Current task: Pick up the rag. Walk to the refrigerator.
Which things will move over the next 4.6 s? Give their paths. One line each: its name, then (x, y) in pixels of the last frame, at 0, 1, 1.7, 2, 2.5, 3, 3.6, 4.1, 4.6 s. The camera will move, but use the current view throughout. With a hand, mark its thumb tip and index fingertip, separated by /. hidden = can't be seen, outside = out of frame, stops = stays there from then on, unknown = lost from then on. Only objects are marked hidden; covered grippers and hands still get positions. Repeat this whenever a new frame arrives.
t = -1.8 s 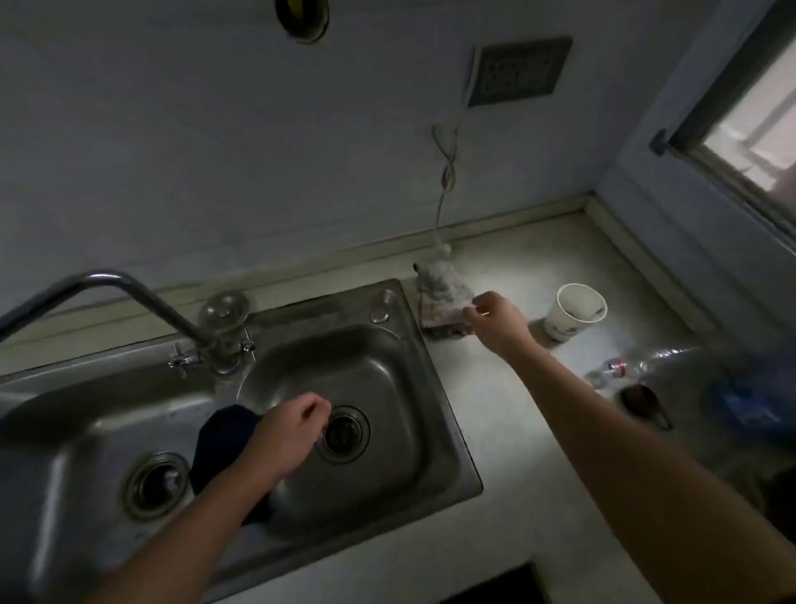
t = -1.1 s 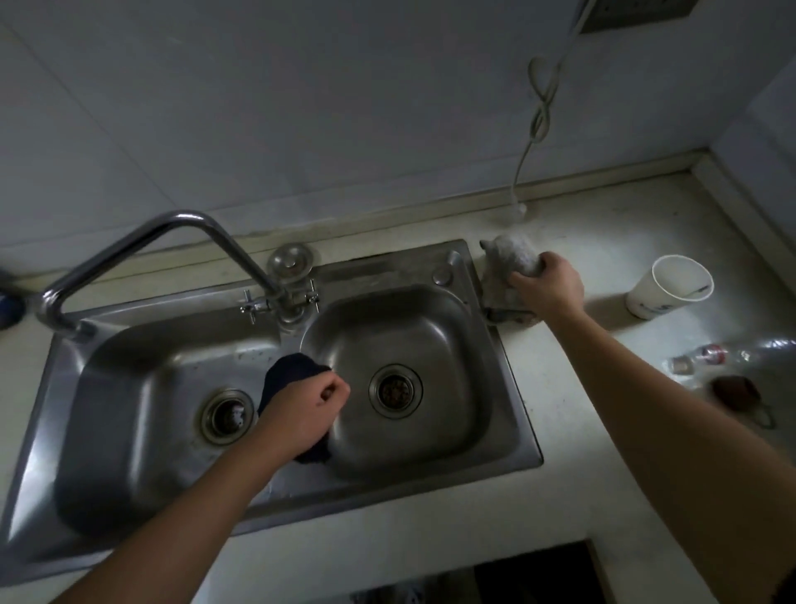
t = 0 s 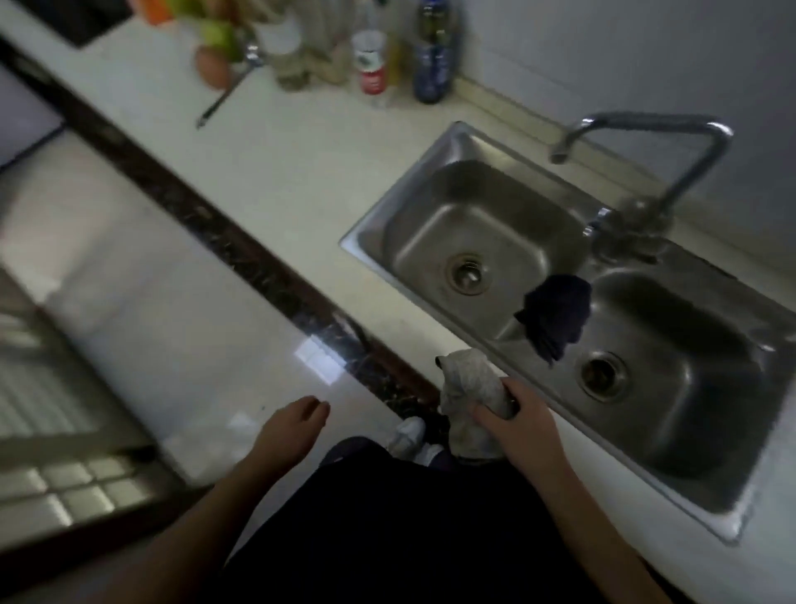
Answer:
gray rag: (473, 401) (188, 368) (13, 223) outside outside outside outside outside outside
left hand: (326, 403)/(326, 426) (91, 539)/(111, 539) (4, 429)/(18, 432) outside outside outside outside outside outside
right hand: (470, 409)/(482, 404) (186, 372)/(191, 361) (13, 226)/(20, 219) outside outside outside outside outside outside

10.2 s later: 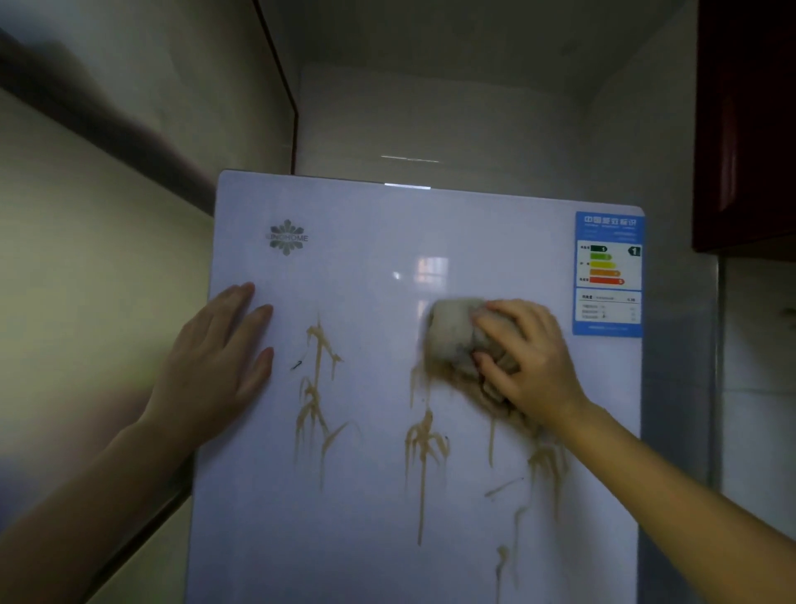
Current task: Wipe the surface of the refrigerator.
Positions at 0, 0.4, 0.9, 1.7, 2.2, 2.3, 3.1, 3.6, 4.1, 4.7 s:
gray rag: (465, 351) (477, 325) (384, 342) (335, 339) (341, 358) (327, 381) (358, 357) (347, 395) (312, 446) (324, 453)
left hand: (269, 350)/(257, 308) (269, 350)/(257, 308) (267, 348)/(258, 307) (263, 352)/(257, 307) (258, 357)/(252, 315) (258, 358)/(253, 315) (258, 356)/(253, 319) (265, 362)/(259, 322) (252, 392)/(244, 356) (255, 417)/(248, 380)
right hand: (479, 346)/(478, 309) (489, 318)/(494, 281) (402, 337)/(397, 302) (353, 325)/(345, 295) (357, 347)/(353, 315) (347, 371)/(340, 340) (374, 349)/(374, 314) (364, 383)/(360, 351) (331, 433)/(320, 403) (340, 438)/(334, 406)

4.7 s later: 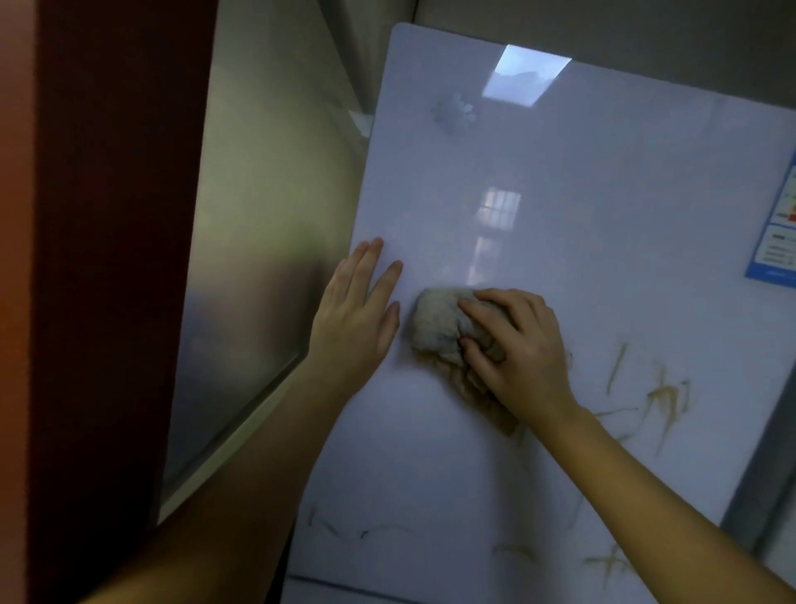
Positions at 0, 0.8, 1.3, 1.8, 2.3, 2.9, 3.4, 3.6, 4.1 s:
gray rag: (453, 342) (441, 399) (507, 379) (548, 411) (557, 441) (598, 446) (641, 438) (670, 419) (623, 416)
left hand: (392, 297)/(390, 261) (385, 318)/(382, 283) (428, 323)/(423, 286) (466, 326)/(462, 284) (484, 334)/(472, 291) (504, 348)/(494, 302) (521, 357)/(515, 310) stops
right hand: (469, 332)/(470, 301) (459, 389)/(450, 360) (527, 370)/(524, 338) (568, 402)/(561, 374) (576, 435)/(565, 407) (616, 438)/(606, 409) (657, 433)/(655, 400) (688, 411)/(689, 376) (638, 407)/(637, 372)

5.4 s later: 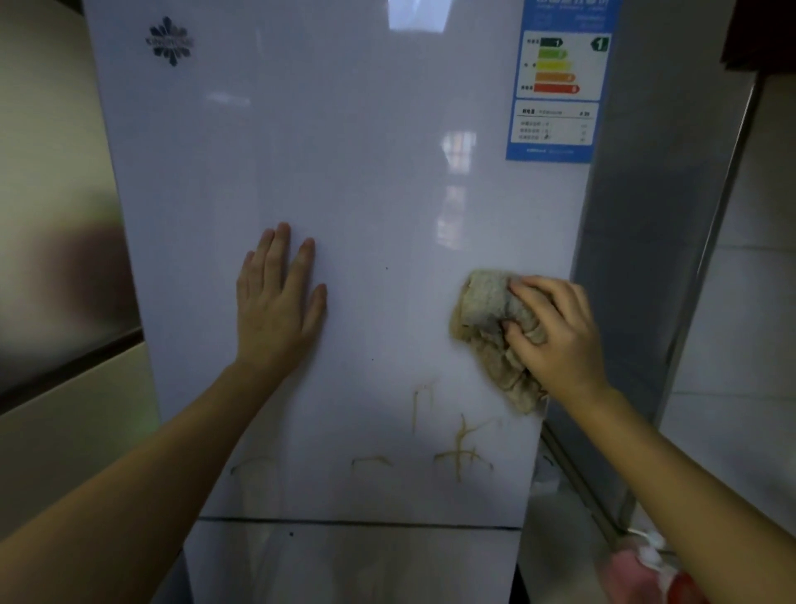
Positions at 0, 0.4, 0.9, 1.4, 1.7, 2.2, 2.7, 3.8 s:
gray rag: (493, 326) (484, 392) (419, 366) (409, 265) (335, 325) (281, 331) (278, 430) (419, 375)
left hand: (317, 284)/(300, 238) (316, 306)/(302, 269) (314, 309)/(304, 269) (214, 306)/(199, 271) (203, 322)/(189, 285) (199, 326)/(187, 286) (197, 330)/(184, 291) (314, 356)/(303, 315)
right hand: (513, 316)/(518, 283) (500, 380)/(496, 352) (434, 358)/(430, 327) (421, 248)/(426, 211) (348, 312)/(346, 278) (296, 314)/(293, 284) (292, 416)/(284, 396) (438, 365)/(436, 332)

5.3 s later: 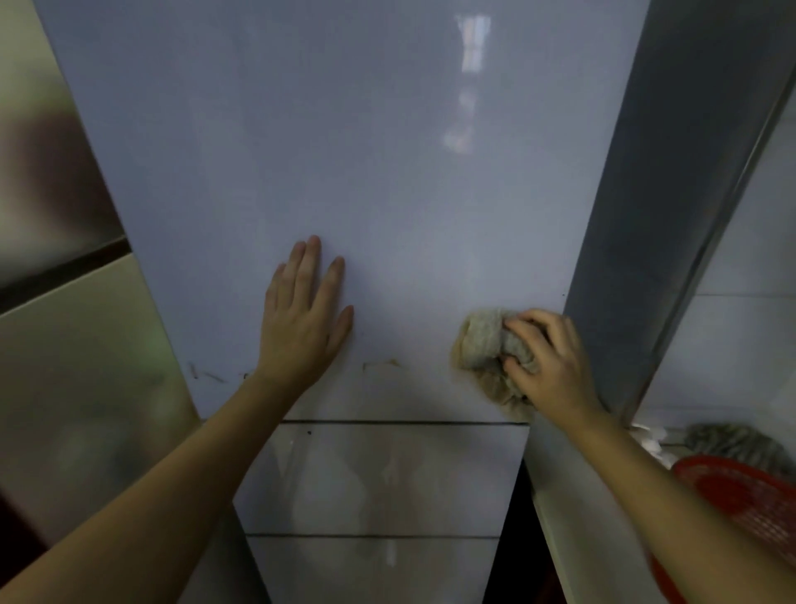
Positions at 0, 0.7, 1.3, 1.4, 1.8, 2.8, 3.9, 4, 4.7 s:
gray rag: (490, 354) (466, 368) (475, 337) (458, 325) (383, 353) (362, 373) (306, 394) (309, 397) (316, 384)
left hand: (347, 303)/(329, 255) (348, 304)/(329, 255) (292, 311)/(274, 271) (282, 315)/(263, 274) (261, 320)/(246, 281) (252, 333)/(245, 296) (224, 398)/(206, 368) (228, 412)/(207, 382) (237, 431)/(220, 401)
right hand: (510, 351)/(512, 322) (487, 362)/(482, 335) (502, 326)/(505, 297) (485, 311)/(484, 289) (402, 339)/(398, 323) (373, 357)/(371, 342) (304, 382)/(302, 363) (306, 384)/(302, 367) (309, 370)/(310, 353)

